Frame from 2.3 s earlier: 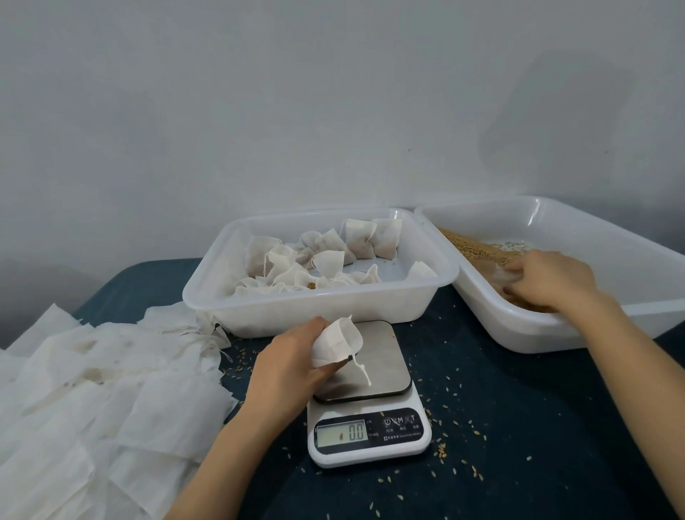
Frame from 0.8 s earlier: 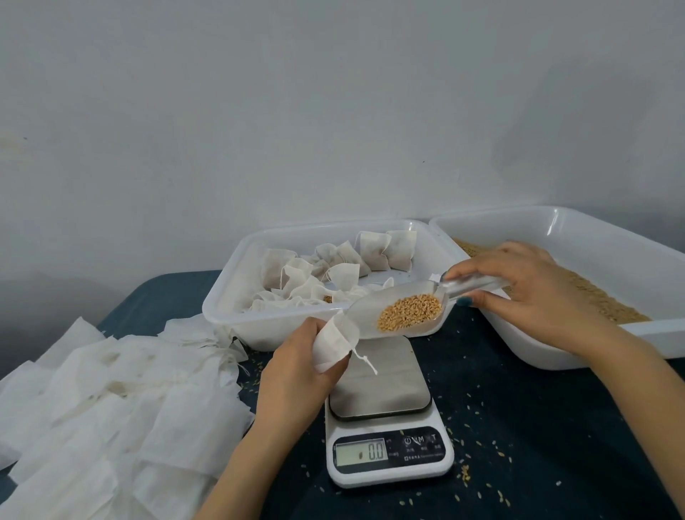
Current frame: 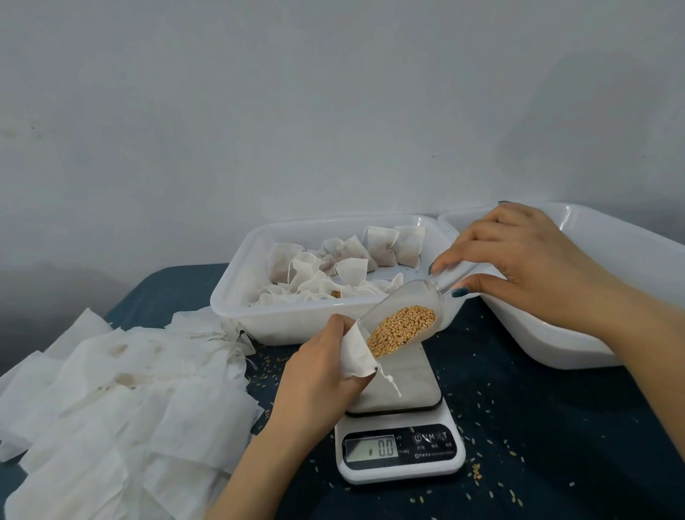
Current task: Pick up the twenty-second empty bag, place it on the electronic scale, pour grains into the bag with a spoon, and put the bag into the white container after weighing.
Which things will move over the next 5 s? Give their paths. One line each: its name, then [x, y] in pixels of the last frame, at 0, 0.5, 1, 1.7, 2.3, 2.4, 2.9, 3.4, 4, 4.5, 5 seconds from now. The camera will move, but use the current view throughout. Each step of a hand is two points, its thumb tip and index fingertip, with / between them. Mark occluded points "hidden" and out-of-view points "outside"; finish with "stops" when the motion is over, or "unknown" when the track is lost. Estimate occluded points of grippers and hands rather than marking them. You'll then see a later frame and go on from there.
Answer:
clear plastic scoop: [405, 316] [401, 309] [398, 301] [416, 279] [522, 243] [526, 263] [532, 277] [541, 296] stops
small white drawstring bag: [356, 355] [362, 356] [361, 354] [344, 337] [319, 343] [320, 347] [343, 343] [384, 355] [371, 364] [367, 363] [373, 362]
left hand: [374, 367]/[360, 340] [381, 363]/[364, 344] [384, 360]/[365, 343] [362, 335]/[356, 340] [317, 321]/[344, 316] [319, 312]/[343, 302] [331, 315]/[344, 299] [358, 330]/[376, 323] [334, 331]/[344, 322] [325, 330]/[329, 324] [349, 337]/[339, 361]
right hand: [457, 286]/[437, 268] [449, 271]/[427, 249] [442, 248]/[429, 230] [474, 273]/[460, 259] [558, 263]/[568, 270] [561, 280]/[572, 288] [509, 269]/[503, 259] [416, 338]/[426, 345] [421, 346]/[433, 356] stops

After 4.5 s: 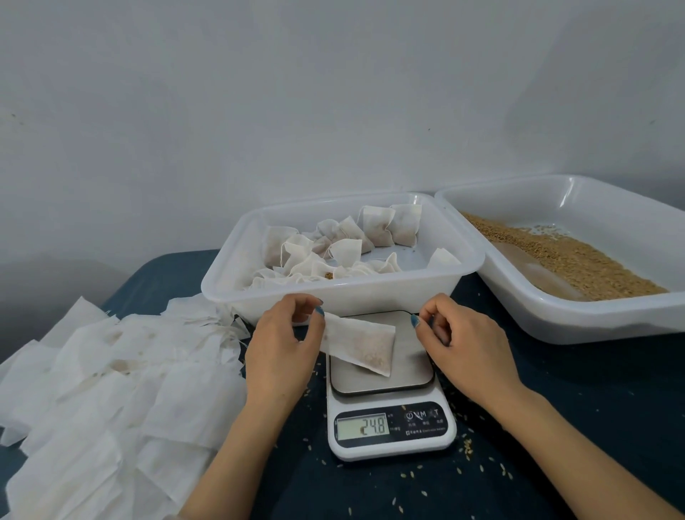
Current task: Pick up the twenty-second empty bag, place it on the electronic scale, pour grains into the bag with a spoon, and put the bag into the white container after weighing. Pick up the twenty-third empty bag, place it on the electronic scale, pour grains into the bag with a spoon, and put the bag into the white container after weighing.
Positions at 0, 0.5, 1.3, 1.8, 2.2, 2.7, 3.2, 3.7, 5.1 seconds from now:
small white drawstring bag: [359, 343] [364, 342] [257, 249] [269, 243] [262, 265] stops
small white drawstring bag: [194, 407] [194, 407] hidden hidden hidden [211, 403] [213, 405] [212, 421] [367, 325]
left hand: [315, 312]/[320, 305] [339, 318]/[331, 342] [241, 246]/[248, 231] [255, 245]/[264, 230] [254, 250]/[259, 240] [210, 372]/[205, 330] [217, 330]/[227, 330] [253, 386]/[252, 372] [349, 314]/[376, 311]
right hand: [415, 326]/[426, 333] [414, 328]/[427, 336] [411, 330]/[423, 337] [414, 331]/[425, 337] [412, 333]/[422, 339] [411, 334]/[422, 341] [411, 334]/[423, 341] [410, 335]/[422, 340] [393, 327]/[389, 332]

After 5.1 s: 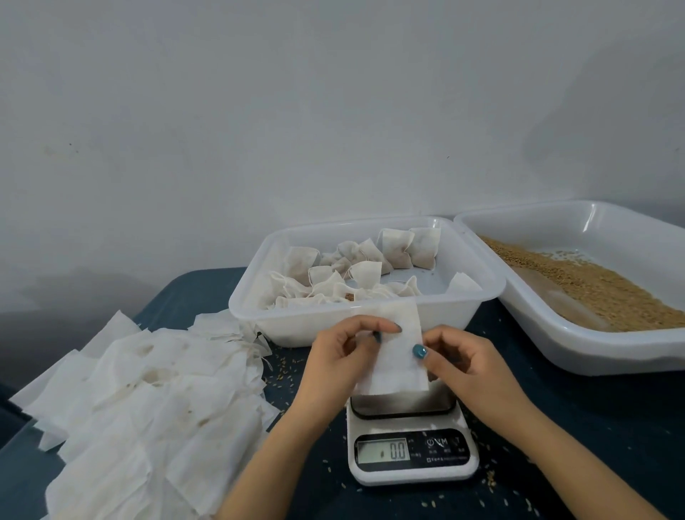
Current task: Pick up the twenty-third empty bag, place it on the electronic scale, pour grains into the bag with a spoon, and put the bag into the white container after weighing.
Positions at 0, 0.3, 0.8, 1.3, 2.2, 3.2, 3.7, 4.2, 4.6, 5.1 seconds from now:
small white drawstring bag: [390, 348] [396, 333] [385, 310] [386, 309] [388, 310] [394, 328] [392, 325] [388, 337] [384, 344] [391, 355]
left hand: [371, 337]/[398, 334] [407, 366]/[416, 334] [390, 345]/[397, 306] [396, 350]/[398, 305] [400, 353]/[400, 306] [417, 360]/[413, 341] [403, 341]/[392, 343] [410, 351]/[399, 352] [404, 348]/[396, 351] [415, 344]/[395, 347]
right hand: [415, 351]/[411, 356] [426, 337]/[418, 339] [419, 347]/[412, 331] [428, 341]/[414, 332] [421, 349]/[409, 338] [417, 353]/[410, 354] [413, 350]/[425, 368] [416, 360]/[418, 364] [402, 371]/[400, 349] [417, 359]/[411, 347]

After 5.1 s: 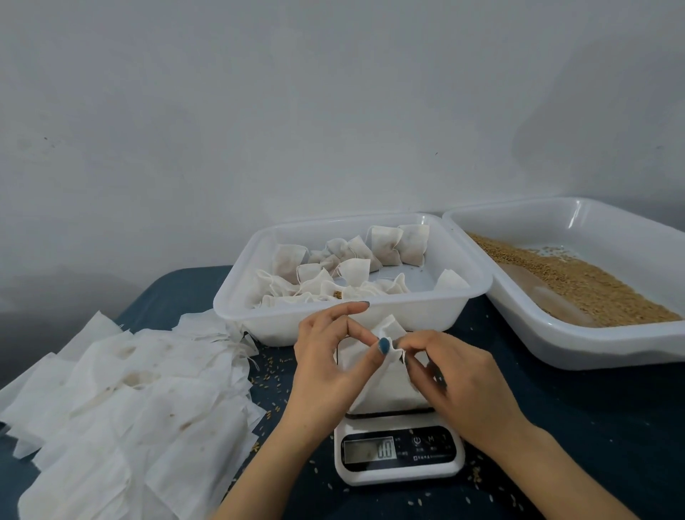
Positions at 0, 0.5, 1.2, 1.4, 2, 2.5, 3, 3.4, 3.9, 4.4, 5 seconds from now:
clear plastic scoop: [544, 294] [544, 294] [544, 294] [544, 294] [527, 278] [547, 262] [529, 283] [531, 261] [493, 244] [413, 293] [413, 300]
small white drawstring bag: [377, 354] [381, 359] [370, 355] [370, 353] [370, 353] [370, 354] [372, 356] [361, 343] [346, 331] [341, 329] [354, 344]
left hand: [401, 343]/[381, 346] [415, 389]/[388, 314] [388, 375]/[377, 349] [382, 374]/[372, 349] [374, 371]/[365, 349] [372, 371]/[367, 350] [372, 376]/[371, 354] [371, 360]/[367, 341] [357, 343]/[352, 331] [350, 341]/[345, 327] [376, 354]/[366, 328]
right hand: [404, 357]/[398, 345] [404, 353]/[397, 341] [396, 358]/[392, 337] [393, 371]/[400, 337] [536, 288]/[547, 292] [579, 285]/[595, 268] [548, 292]/[550, 296] [554, 269]/[566, 299] [515, 254]/[514, 247] [465, 290]/[445, 270] [461, 277]/[436, 254]

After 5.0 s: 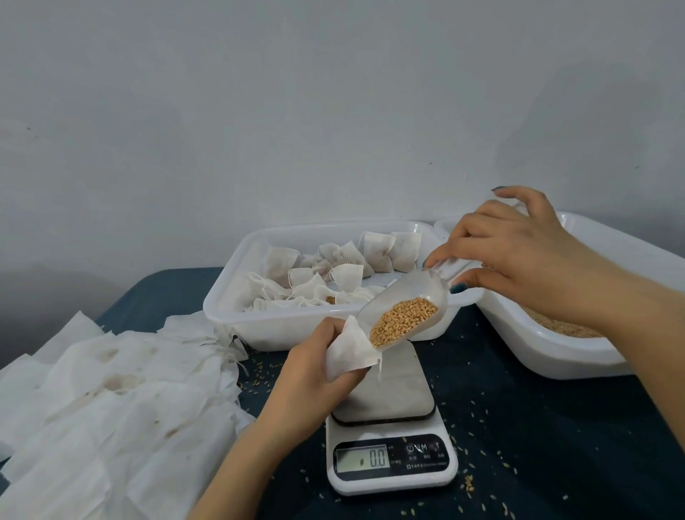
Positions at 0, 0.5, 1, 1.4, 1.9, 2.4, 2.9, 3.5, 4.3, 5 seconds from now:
clear plastic scoop: [410, 307] [406, 299] [404, 290] [409, 281] [494, 242] [511, 272] [532, 310] stops
small white drawstring bag: [350, 351] [355, 356] [353, 354] [346, 345] [333, 341] [332, 348] [370, 359] [355, 376] [355, 376] [330, 283]
left hand: [372, 361]/[362, 335] [384, 368]/[369, 347] [377, 371]/[366, 346] [362, 361]/[365, 343] [339, 332]/[349, 349] [333, 318]/[347, 323] [351, 329]/[371, 327] [318, 327]/[327, 322] [315, 326]/[304, 363] [301, 254]/[307, 286]
right hand: [457, 286]/[433, 262] [452, 275]/[425, 253] [448, 251]/[424, 234] [454, 261]/[439, 248] [515, 259]/[520, 267] [512, 279]/[516, 274] [410, 348]/[423, 351] [421, 357]/[434, 362] stops

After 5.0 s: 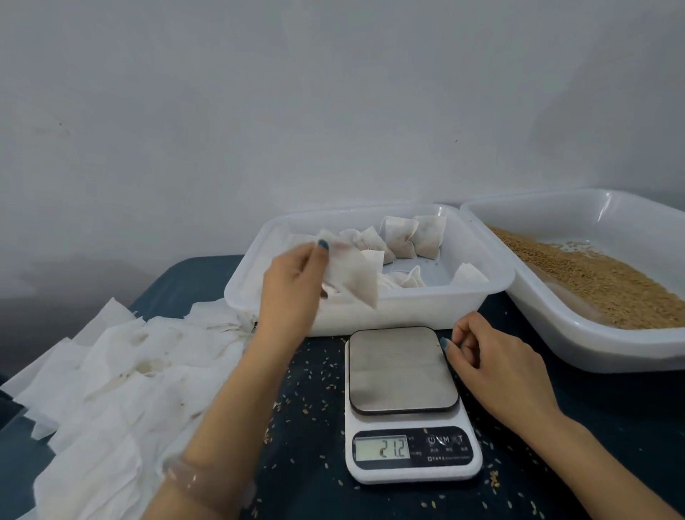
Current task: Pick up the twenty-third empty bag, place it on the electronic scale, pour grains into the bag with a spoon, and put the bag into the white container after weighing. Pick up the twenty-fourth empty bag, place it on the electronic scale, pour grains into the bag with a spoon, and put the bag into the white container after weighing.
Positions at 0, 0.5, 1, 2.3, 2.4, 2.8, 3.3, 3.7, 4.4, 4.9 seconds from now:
small white drawstring bag: [348, 270] [327, 277] hidden [323, 271] stops
small white drawstring bag: hidden hidden hidden [204, 328] [210, 326] [228, 325] [260, 342] [381, 325] [411, 344] [394, 342]
left hand: [318, 240]/[324, 273] [325, 265]/[323, 264] [341, 297]/[339, 286] [185, 355]/[198, 354] [183, 350]/[198, 357] [208, 305]/[209, 335] [257, 330]/[275, 323] [372, 323]/[384, 321] [413, 319]/[405, 316] [396, 332]/[387, 324]
right hand: [447, 348]/[459, 350] [447, 348]/[460, 349] [444, 351]/[457, 352] [445, 351]/[459, 352] [445, 352]/[459, 352] [446, 350]/[461, 351] [446, 350]/[459, 350] [429, 343]/[427, 348] [431, 338]/[427, 344] [435, 333]/[423, 340]

